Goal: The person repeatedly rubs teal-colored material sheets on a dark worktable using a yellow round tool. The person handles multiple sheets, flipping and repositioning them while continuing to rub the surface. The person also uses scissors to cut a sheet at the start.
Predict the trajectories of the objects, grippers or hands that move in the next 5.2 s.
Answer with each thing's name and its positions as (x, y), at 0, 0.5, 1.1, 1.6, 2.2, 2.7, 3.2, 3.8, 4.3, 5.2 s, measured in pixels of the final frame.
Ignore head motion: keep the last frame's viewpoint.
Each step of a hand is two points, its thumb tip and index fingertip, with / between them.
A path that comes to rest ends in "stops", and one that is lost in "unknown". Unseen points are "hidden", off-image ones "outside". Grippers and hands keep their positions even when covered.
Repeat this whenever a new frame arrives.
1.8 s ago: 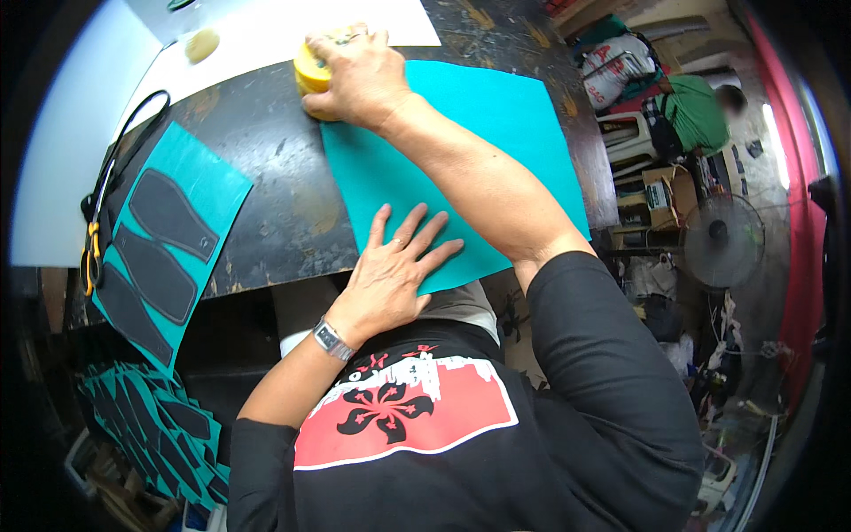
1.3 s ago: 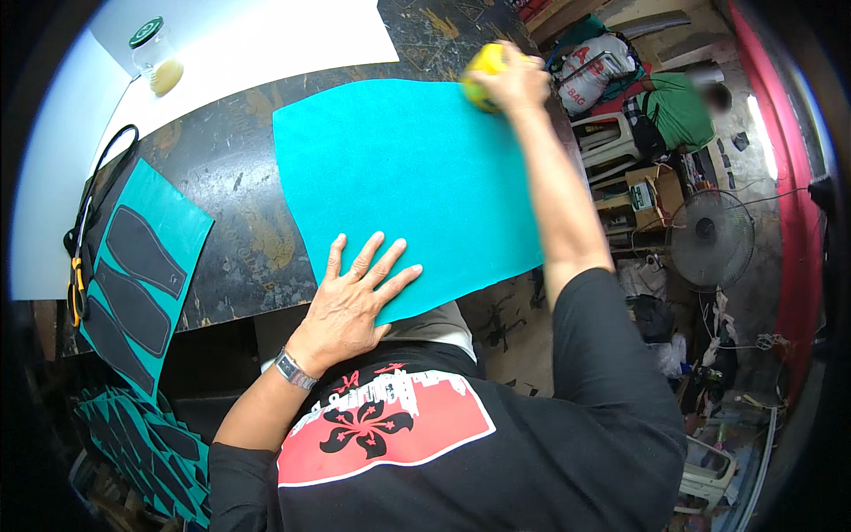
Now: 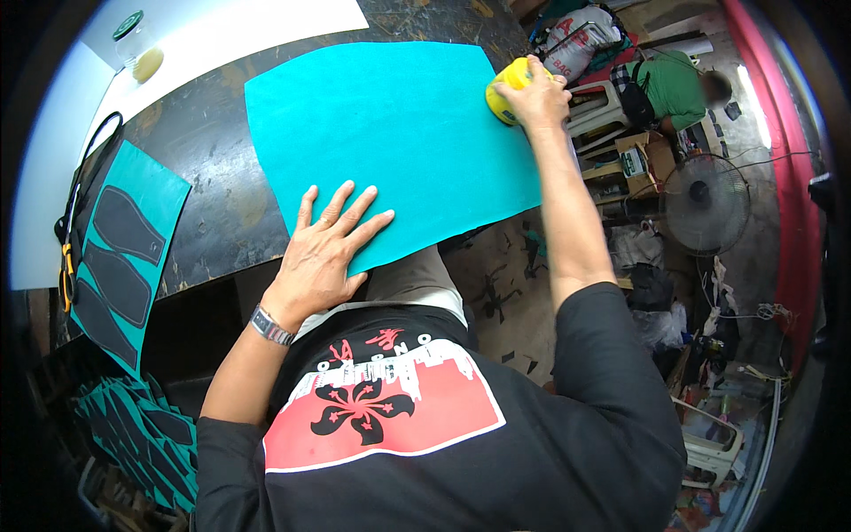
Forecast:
yellow round plastic jar: (511, 92) (435, 104) (525, 127) (483, 87) (456, 97) (258, 178) (557, 138) (579, 145) stops
large teal sheet with black soles: (386, 140) (386, 140) (387, 153) (373, 100) (395, 104) (395, 104) (395, 104) (401, 80) (410, 75) (447, 22)
left hand: (355, 273)/(392, 218) (374, 280)/(386, 241) (318, 84)/(301, 60) (287, 62)/(292, 31) (270, 85)/(279, 58) (290, 107)/(283, 53) (302, 110)/(286, 61) (385, 159)/(389, 134) (386, 222)/(383, 156) (357, 229)/(357, 194)
right hand: (486, 88)/(516, 54) (420, 134)/(437, 78) (508, 137)/(540, 96) (466, 93)/(491, 50) (440, 115)/(461, 70) (279, 209)/(259, 149) (537, 135)/(575, 107) (501, 155)/(459, 150) (501, 85)/(532, 52) (508, 49)/(526, 63)

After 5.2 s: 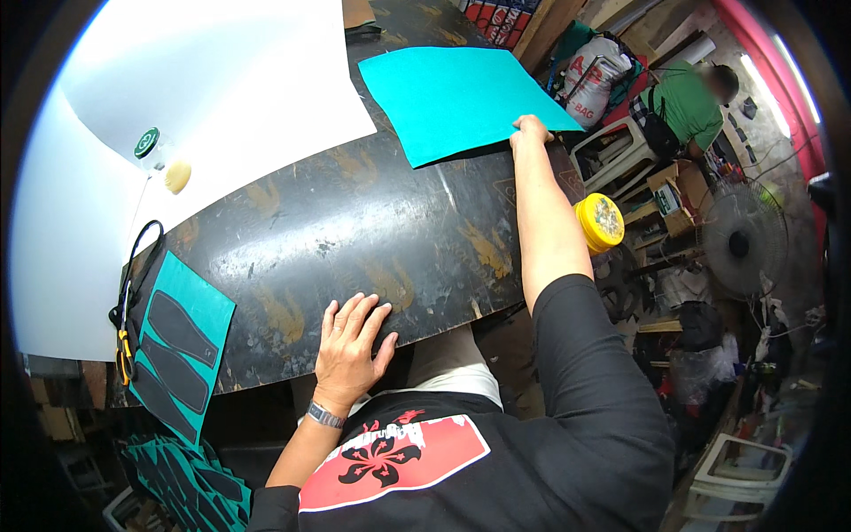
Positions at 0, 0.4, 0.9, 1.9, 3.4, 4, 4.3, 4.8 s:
yellow round plastic jar: (598, 222) (598, 222) (598, 222) (598, 222) (586, 215) (502, 232) (457, 221) (441, 290)
large teal sheet with black soles: (459, 98) (452, 84) (498, 76) (475, 101) (467, 108) stops
small teal sheet with three black soles: (178, 343) (178, 343) (178, 343) (178, 343) (309, 249) (380, 276) (369, 278) (369, 278)
left hand: (390, 336)/(386, 307) (392, 337)/(386, 307) (393, 336)/(387, 306) (393, 340)/(388, 308) (198, 238)/(204, 215) (359, 311)/(348, 284) (383, 304)/(373, 255) (370, 283)/(348, 239)
right hand: (521, 117)/(542, 127) (521, 94)/(547, 99) (572, 36)/(596, 28) (472, 132)/(482, 112) (577, 218)/(615, 186) (497, 252)/(523, 197) (435, 245)/(454, 183) (426, 328)/(433, 270)

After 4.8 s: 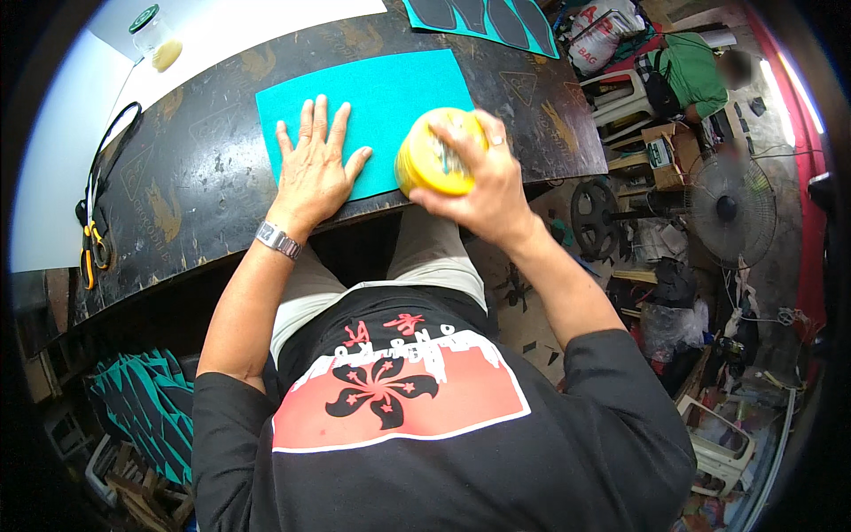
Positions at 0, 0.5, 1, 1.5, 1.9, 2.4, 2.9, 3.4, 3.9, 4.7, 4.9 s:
yellow round plastic jar: (440, 154) (385, 55) (349, 40) (300, 100) (288, 127) (335, 61) (301, 84) (465, 127) (542, 107) (465, 163) (462, 73)
small teal sheet with three black soles: (370, 122) (370, 122) (370, 122) (370, 122) (370, 122) (370, 122) (336, 162) (345, 151) (341, 128) (367, 139) (367, 139)
left hand: (361, 152)/(343, 104) (305, 142)/(294, 100) (300, 140)/(288, 101) (266, 129)/(278, 102) (348, 256)/(343, 208) (339, 194)/(327, 158) (221, 137)/(229, 115) (284, 179)/(261, 133) (266, 107)/(257, 84) (372, 258)/(369, 202) (362, 256)/(367, 206)
right hand: (420, 192)/(437, 125) (358, 75)/(384, 22) (325, 55)/(350, 3) (287, 132)/(286, 61) (279, 174)/(272, 95) (315, 81)/(333, 22) (287, 115)/(293, 57) (442, 150)/(472, 87) (524, 112)/(581, 70) (442, 196)/(463, 130) (441, 82)/(474, 33)

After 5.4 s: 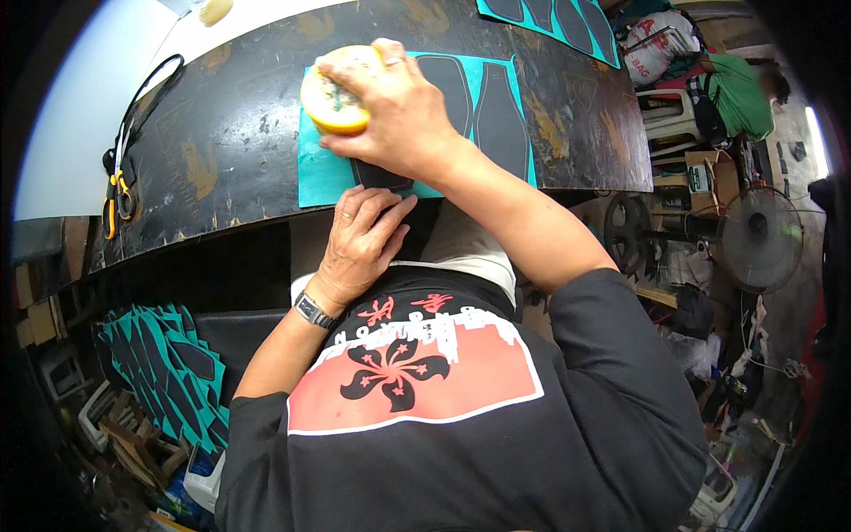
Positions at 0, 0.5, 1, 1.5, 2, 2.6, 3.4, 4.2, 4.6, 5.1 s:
yellow round plastic jar: (342, 92) (609, 109) (625, 117) (625, 117) (625, 117) (625, 117) (625, 117) (625, 117) (616, 104) (449, 23)
small teal sheet with three black soles: (445, 113) (444, 123) (459, 48) outside outside outside stops
large teal sheet with notched edge: hidden hidden hidden hidden hidden (156, 363) (100, 335) (420, 128) (403, 125) (403, 125)
left hand: (397, 229)/(411, 196) (385, 191)/(394, 170) (401, 146)/(423, 131) (376, 179)/(378, 156) (397, 175)/(397, 153) (176, 344)/(151, 362) unknown
right hand: (331, 139)/(328, 66) (591, 103)/(653, 79) (538, 56)/(497, 31) (573, 35)/(555, 2) outside (474, 61)/(482, 30) (345, 153)/(375, 30) (548, 109)/(564, 54) (596, 93)/(635, 70) (421, 38)/outside

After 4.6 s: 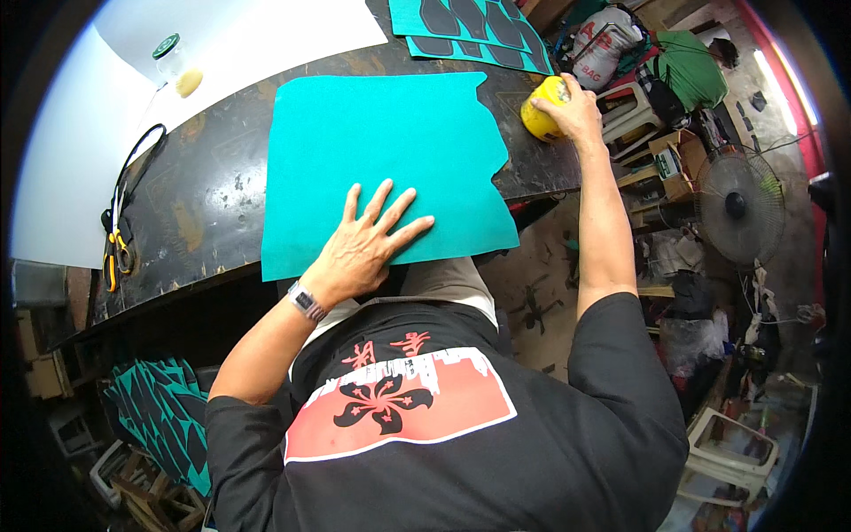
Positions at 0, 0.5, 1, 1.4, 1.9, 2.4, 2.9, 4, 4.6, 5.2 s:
yellow round plastic jar: (548, 108) (376, 71) (387, 71) (257, 103) (453, 58) (216, 121) (246, 130) (361, 112) (203, 138) (325, 68)
large teal sheet with notched edge: (383, 166) (383, 166) (383, 166) (383, 166) (383, 166) (383, 166) (383, 166) (331, 169) (290, 153) (279, 150)
left hand: (383, 261)/(428, 215) (406, 266)/(440, 210) (410, 257)/(427, 202) (393, 271)/(409, 219) (383, 268)/(406, 215) (369, 267)/(379, 218) (374, 268)/(383, 220) (359, 251)/(376, 204) (305, 234)/(309, 190) (300, 231)/(309, 182)
right hand: (532, 104)/(565, 71) (362, 89)/(377, 39) (379, 84)/(385, 36) (251, 125)/(258, 80) (441, 55)/(471, 23) (214, 145)/(213, 98) (251, 151)/(245, 101) (363, 122)/(371, 71) (207, 153)/(208, 105) (319, 71)/(345, 33)

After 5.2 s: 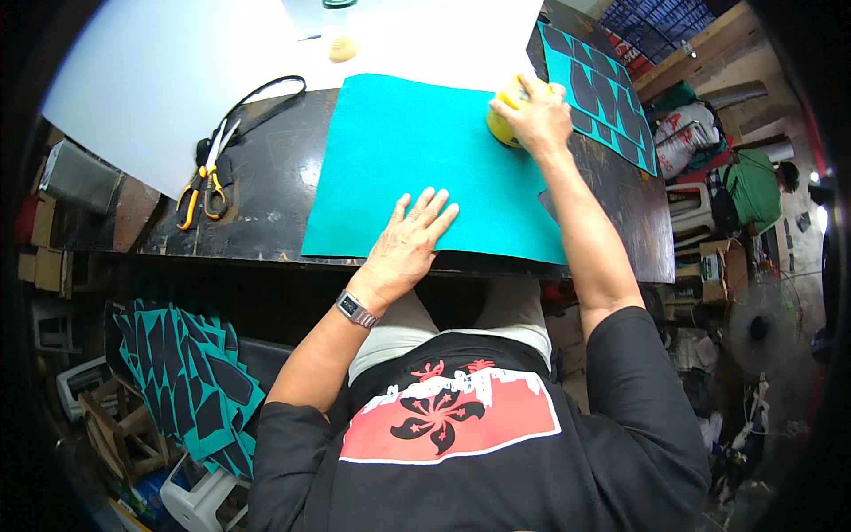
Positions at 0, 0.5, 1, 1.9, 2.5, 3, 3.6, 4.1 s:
yellow round plastic jar: (516, 113) (374, 120) (346, 131) (295, 182) (305, 186) (464, 213) (510, 183) (362, 190)
left hand: (426, 247)/(456, 207) (422, 242)/(446, 203) (443, 252)/(464, 233) (442, 271)/(459, 251) (313, 162)/(320, 140) (337, 183)/(338, 139) unknown
right hand: (488, 104)/(519, 78) (357, 142)/(363, 91) (333, 163)/(329, 108) (294, 215)/(260, 172) (303, 217)/(270, 175) (451, 250)/(445, 192) (493, 196)/(500, 144) (353, 232)/(346, 171)

